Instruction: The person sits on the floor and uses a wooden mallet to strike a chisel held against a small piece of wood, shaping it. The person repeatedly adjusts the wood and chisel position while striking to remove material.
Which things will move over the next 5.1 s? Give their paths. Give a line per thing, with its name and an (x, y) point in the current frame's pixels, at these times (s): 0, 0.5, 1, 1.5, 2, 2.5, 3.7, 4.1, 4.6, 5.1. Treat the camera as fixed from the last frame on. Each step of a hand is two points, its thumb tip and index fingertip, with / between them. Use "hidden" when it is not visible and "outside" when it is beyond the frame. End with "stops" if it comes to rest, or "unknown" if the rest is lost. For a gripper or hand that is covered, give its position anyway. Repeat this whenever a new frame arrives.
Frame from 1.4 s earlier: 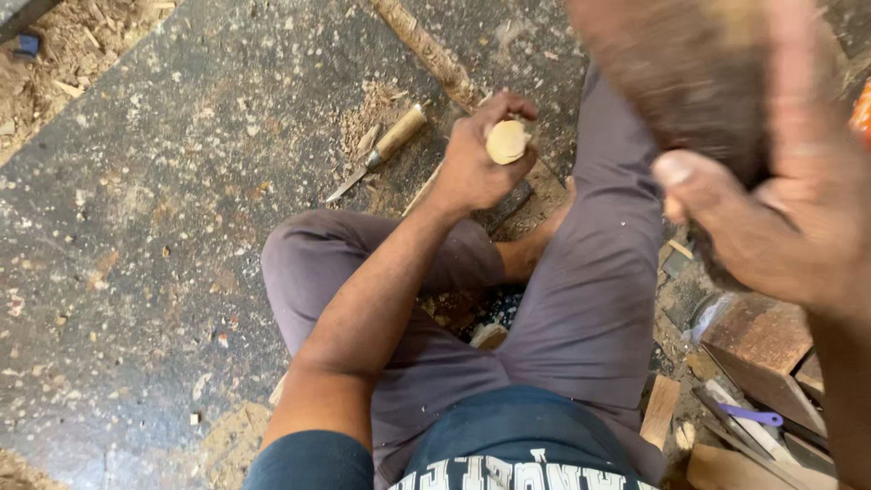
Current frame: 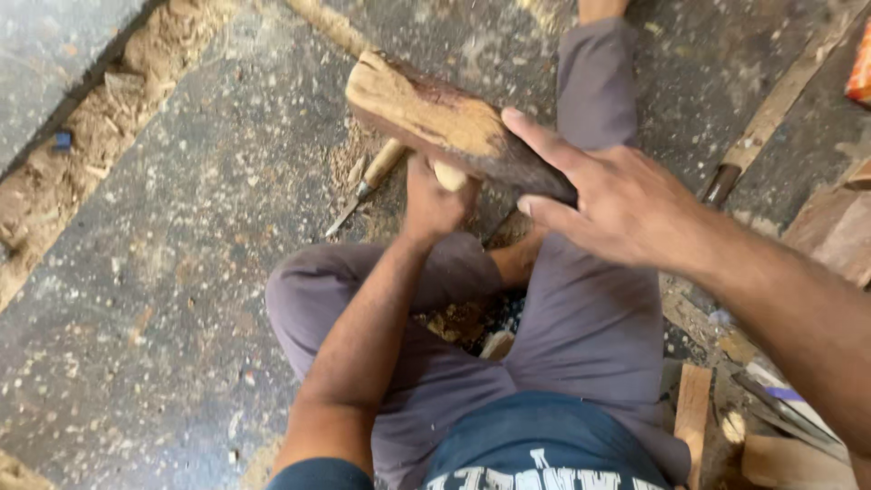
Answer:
wooden mallet: (456, 125) (483, 111) (460, 132) (500, 135) (521, 200) (623, 256) (642, 258) (667, 271) (693, 96) (448, 97)
wide chisel with blue collar: (450, 177) (453, 177) (436, 196) (440, 198) (444, 199) (350, 150) (260, 183) stops
narrow chisel with wooden handle: (367, 185) (367, 185) (367, 185) (367, 185) (367, 185) (367, 185) (381, 122) (400, 172) (426, 159) (441, 179)
left hand: (476, 162)/(472, 135) (477, 177)/(462, 158) (457, 195)/(459, 173) (474, 152)/(464, 124) (465, 194)/(459, 174) (358, 144)/(346, 123) (392, 132)/(366, 107) (416, 134)/(415, 142) (454, 146)/(443, 152) (457, 173)/(446, 170)
right hand: (513, 212)/(506, 93) (560, 233)/(600, 109) (558, 261)/(584, 164) (569, 252)/(606, 139) (577, 281)/(591, 198) (625, 313)/(664, 266) (643, 309)/(676, 261) (667, 330)/(701, 280) (635, 187)/(664, 134) (480, 236)/(459, 152)

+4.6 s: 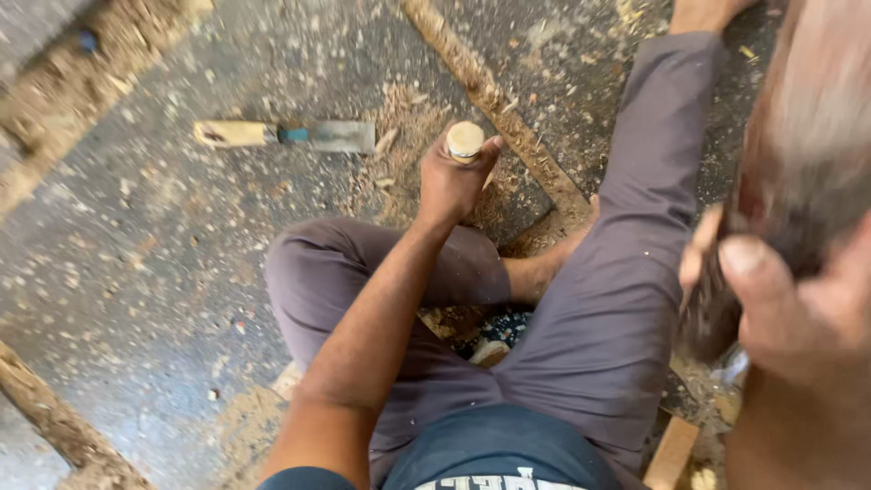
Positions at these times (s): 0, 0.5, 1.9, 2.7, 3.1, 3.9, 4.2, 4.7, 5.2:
wooden mallet: (789, 163) (509, 97) (648, 273) (634, 261) (506, 267) (625, 291) (621, 288) (617, 298) (627, 297)
narrow chisel with wooden handle: (464, 147) (475, 172) (429, 232) (451, 216) (436, 207) (508, 159) (493, 152) (482, 172) (443, 153)
left hand: (499, 143)/(485, 146) (494, 170)/(483, 163) (442, 248)/(435, 237) (463, 222)/(460, 216) (467, 210)/(462, 193) (551, 145)/(543, 131) (524, 144)/(515, 142) (507, 161)/(494, 170) (486, 151)/(473, 156)
right hand: (690, 246)/(740, 194) (505, 254)/(506, 159) (627, 322)/(681, 278) (613, 340)/(685, 304) (551, 339)/(570, 280) (620, 360)/(671, 315) (615, 359)/(666, 317) (614, 367)/(662, 325) (623, 366)/(667, 323)

